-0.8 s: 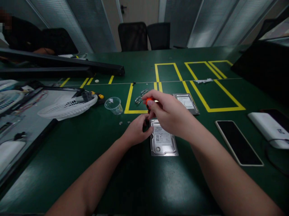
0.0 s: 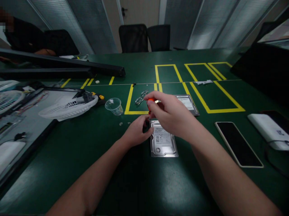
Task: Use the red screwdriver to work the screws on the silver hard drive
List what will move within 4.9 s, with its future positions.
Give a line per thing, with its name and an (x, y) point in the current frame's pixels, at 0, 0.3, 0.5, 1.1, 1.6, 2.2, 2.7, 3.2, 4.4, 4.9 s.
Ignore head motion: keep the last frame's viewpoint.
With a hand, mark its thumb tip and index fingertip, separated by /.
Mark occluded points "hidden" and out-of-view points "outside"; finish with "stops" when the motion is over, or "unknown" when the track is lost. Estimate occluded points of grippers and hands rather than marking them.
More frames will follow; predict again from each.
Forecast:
right hand: (148, 102)/(143, 103) (148, 106)/(153, 108) (149, 107)/(150, 107) (147, 103)/(149, 106) (147, 106)/(145, 106) (145, 104)/(149, 106) (147, 101)/(145, 105) (145, 105)/(148, 107) (146, 107)/(148, 106) (148, 100)/(141, 103)

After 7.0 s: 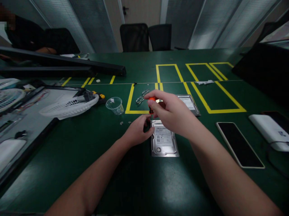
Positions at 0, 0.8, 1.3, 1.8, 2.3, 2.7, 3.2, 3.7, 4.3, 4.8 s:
right hand: (149, 101)/(144, 101) (145, 104)/(145, 109) (148, 102)/(153, 106) (146, 101)/(146, 106) (148, 105)/(152, 106) (146, 105)/(146, 111) (149, 100)/(147, 104) (147, 106)/(148, 109) (148, 103)/(150, 107) (146, 105)/(146, 111)

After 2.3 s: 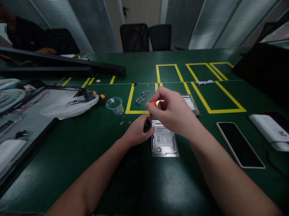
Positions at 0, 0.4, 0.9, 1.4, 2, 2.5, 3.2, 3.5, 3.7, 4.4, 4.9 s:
right hand: (148, 105)/(152, 106) (146, 105)/(147, 111) (149, 101)/(147, 104) (148, 106)/(148, 109) (148, 103)/(150, 107) (146, 105)/(147, 111) (149, 104)/(152, 105) (147, 102)/(147, 108) (151, 98)/(145, 102) (148, 103)/(147, 106) (146, 104)/(149, 107)

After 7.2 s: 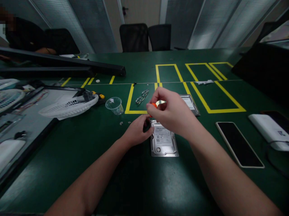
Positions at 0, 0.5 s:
right hand: (148, 106)/(153, 106) (150, 98)/(145, 103)

